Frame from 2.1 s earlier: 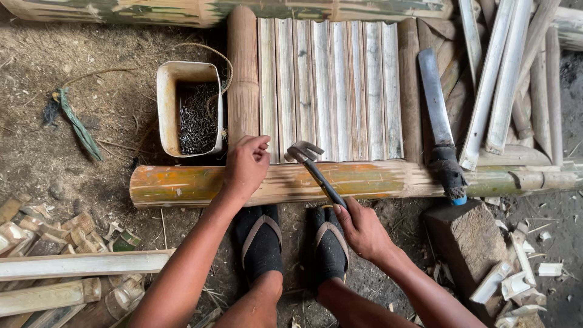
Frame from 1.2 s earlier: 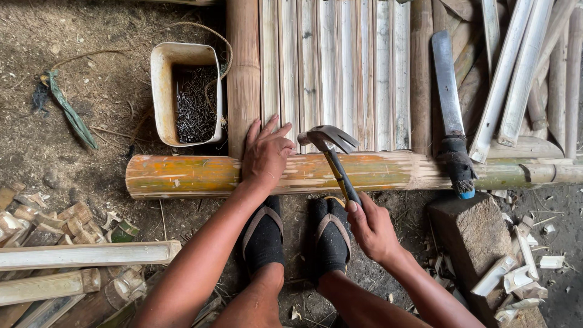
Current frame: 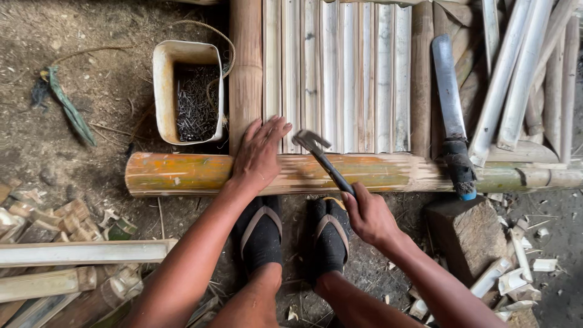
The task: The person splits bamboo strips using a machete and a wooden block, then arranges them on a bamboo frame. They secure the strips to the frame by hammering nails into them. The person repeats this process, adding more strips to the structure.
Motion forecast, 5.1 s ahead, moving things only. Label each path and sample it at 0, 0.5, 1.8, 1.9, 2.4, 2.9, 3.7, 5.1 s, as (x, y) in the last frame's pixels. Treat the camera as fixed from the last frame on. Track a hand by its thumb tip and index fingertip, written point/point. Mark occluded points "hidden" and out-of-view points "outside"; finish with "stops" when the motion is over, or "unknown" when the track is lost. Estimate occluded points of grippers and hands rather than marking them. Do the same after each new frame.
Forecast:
claw hammer with yellow and black handle: (326, 165) (330, 172) (405, 135) stops
machete with black wrapped handle: (453, 117) (453, 117) (453, 117) (453, 117) (453, 117) (470, 118) (549, 201) (568, 291)
narrow bamboo strip with greenish end: (500, 82) (500, 82) (500, 82) (500, 82) (473, 49) (350, 92) (465, 191) (445, 288)
wide tan bamboo strip: (524, 73) (524, 73) (532, 72) (518, 74) (524, 96) stops
left hand: (264, 152)/(284, 126) (263, 141)/(274, 107) (294, 142)/(290, 124) (296, 140)/(291, 122) (376, 111)/(373, 95) (340, 92)/(340, 94) (432, 183)/(413, 172) (394, 267)/(387, 253)
right hand: (347, 195)/(354, 201) (345, 204)/(345, 198) (511, 126)/(522, 126) (510, 120)/(528, 120) (453, 112)/(443, 107) (429, 156)/(445, 139) (489, 245)/(492, 238) (480, 299)/(491, 302)

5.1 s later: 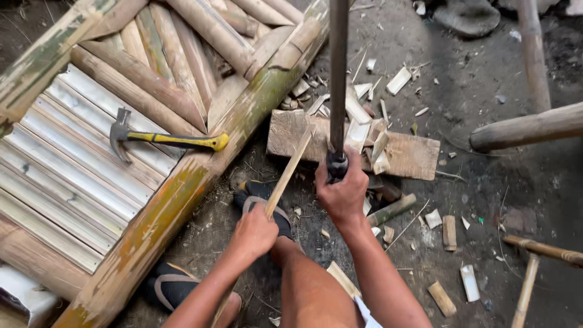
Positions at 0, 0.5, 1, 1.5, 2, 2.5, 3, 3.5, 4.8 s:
claw hammer with yellow and black handle: (164, 138) (164, 138) (164, 138) (164, 138) (164, 138) (180, 98) (189, 88) stops
machete with black wrapped handle: (338, 100) (333, 94) (313, 127) (311, 127) (147, 126) (170, 89) (140, 152) (144, 155) (210, 122)
narrow bamboo strip with greenish end: (271, 205) (269, 211) (266, 211) (259, 212) (123, 216) (100, 201) (102, 190) (106, 187) (94, 192)
left hand: (270, 219)/(265, 212) (266, 220)/(262, 212) (264, 220)/(260, 212) (259, 219)/(254, 208) (126, 192)/(121, 205) (106, 191)/(125, 194) (66, 177)/(21, 199) (53, 178)/(11, 196) (76, 182)/(27, 197)
right hand: (322, 169)/(334, 160) (326, 169)/(338, 162) (313, 169)/(325, 164) (316, 172)/(326, 166) (186, 157)/(188, 138) (194, 113)/(195, 90) (178, 190)/(180, 173) (183, 191)/(182, 168) (223, 132)/(232, 127)

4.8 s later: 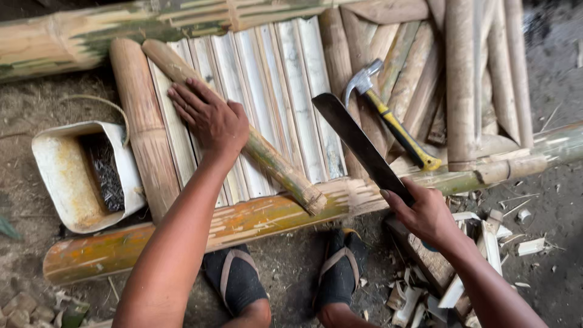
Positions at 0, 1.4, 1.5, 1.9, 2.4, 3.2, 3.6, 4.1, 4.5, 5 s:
machete with black wrapped handle: (372, 159) (416, 164) (418, 163) (384, 158) (473, 250) (454, 239) (456, 241) (448, 240) (439, 242) (445, 242)
narrow bamboo strip with greenish end: (235, 126) (230, 122) (230, 120) (238, 120) (319, 220) (371, 256) (366, 264) (362, 260) stops
left hand: (227, 99)/(183, 77) (225, 94)/(183, 72) (225, 94)/(183, 72) (270, 171)/(277, 143) (396, 258)/(390, 236) (399, 280)/(388, 264) (389, 288)/(380, 275) (377, 281)/(371, 269) (374, 278)/(371, 270) (379, 274)/(376, 266)
right hand: (388, 196)/(393, 191) (440, 159)/(448, 160) (442, 163)/(440, 157) (399, 209)/(413, 187) (428, 297)/(435, 293) (424, 296)/(431, 296) (424, 298)/(435, 299) (414, 297)/(430, 297) (417, 293)/(428, 296) (411, 292)/(422, 293)

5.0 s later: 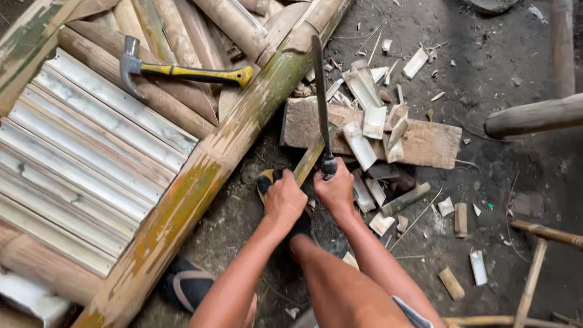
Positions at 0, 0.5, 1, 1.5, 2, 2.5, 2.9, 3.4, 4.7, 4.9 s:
claw hammer with yellow and black handle: (182, 72) (182, 72) (182, 72) (182, 72) (182, 72) (170, 89) (120, 178) (106, 175) (10, 191) outside
machete with black wrapped handle: (323, 114) (317, 128) (219, 65) (200, 58) stops
narrow bamboo strip with greenish end: (291, 187) (293, 196) (152, 218) (91, 196) (94, 185) (107, 179) (105, 194) (110, 191) (119, 192) (112, 193)
left hand: (293, 185)/(288, 180) (296, 195)/(289, 187) (195, 203)/(187, 183) (120, 196)/(114, 169) (35, 321)/(31, 316) (23, 324)/outside (16, 222)/(15, 222) (25, 204)/(14, 198) outside outside
right hand: (319, 173)/(327, 166) (317, 170)/(323, 164) (263, 112)/(263, 79) (160, 196)/(139, 172) (156, 185)/(139, 160) (178, 107)/(180, 93) (140, 201)/(140, 187) (124, 196)/(128, 180) (40, 192)/(67, 182) (28, 195)/(55, 182)

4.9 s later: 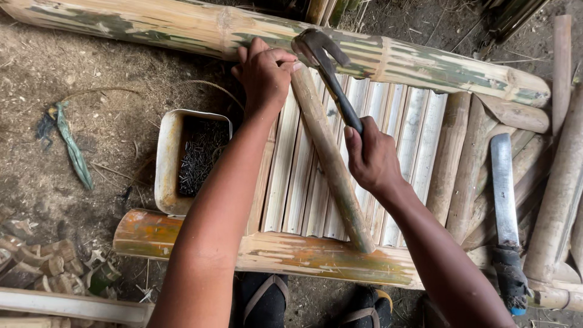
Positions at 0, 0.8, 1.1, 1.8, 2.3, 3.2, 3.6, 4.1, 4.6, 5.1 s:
claw hammer with yellow and black handle: (337, 91) (343, 86) (346, 86) (336, 100) (365, 68) (328, 78) (253, 164) (330, 224) (381, 268) (389, 265)
narrow bamboo strip with greenish end: (332, 157) (329, 154) (329, 156) (332, 157) (328, 158) (327, 151) (317, 142) (317, 142) (309, 143) (310, 133)
left hand: (297, 68)/(294, 66) (336, 124)/(303, 84) (336, 136)/(303, 86) (334, 134)/(308, 93) (330, 131)/(300, 85) (329, 125)/(302, 84) (194, 133)/(196, 127) (199, 146)/(189, 148) (358, 206)/(358, 205) (344, 225)/(344, 217)
right hand: (346, 128)/(355, 136) (357, 103)/(357, 130) (362, 101)/(364, 129) (351, 125)/(364, 128) (369, 96)/(376, 109) (346, 104)/(359, 125) (286, 185)/(296, 206) (347, 250)/(353, 267) (386, 296)/(382, 312) (394, 299)/(390, 317)

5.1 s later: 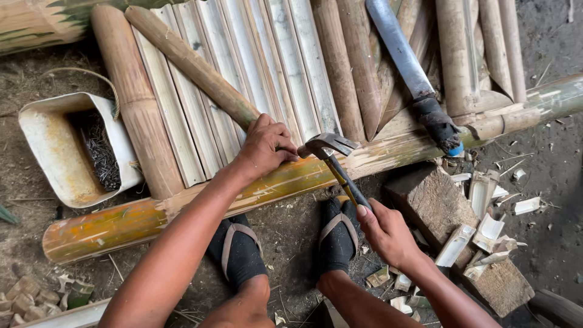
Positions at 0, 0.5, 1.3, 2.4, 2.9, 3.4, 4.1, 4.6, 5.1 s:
claw hammer with yellow and black handle: (343, 178) (349, 172) (347, 166) (343, 178) (342, 128) (364, 238) hidden hidden hidden
narrow bamboo strip with greenish end: (214, 82) (210, 84) (211, 85) (206, 82) (203, 94) (263, 112) stops
long white bamboo strip: (68, 319) (68, 319) (68, 319) (68, 319) (68, 319) (68, 319) (109, 277) outside outside
left hand: (297, 162)/(294, 154) (299, 161)/(295, 155) (285, 164)/(291, 147) (280, 159)/(285, 138) (291, 150)/(279, 116) (169, 217)/(154, 202) (144, 280)/(150, 279) (149, 326)/outside outside/(181, 308)
right hand: (361, 207)/(368, 225) (363, 204)/(366, 216) (366, 195)/(372, 212) (350, 203)/(353, 204) (351, 165)/(359, 145) (195, 264)/(179, 251) (196, 265)/(154, 266) outside/(75, 319) (173, 298)/(150, 290)

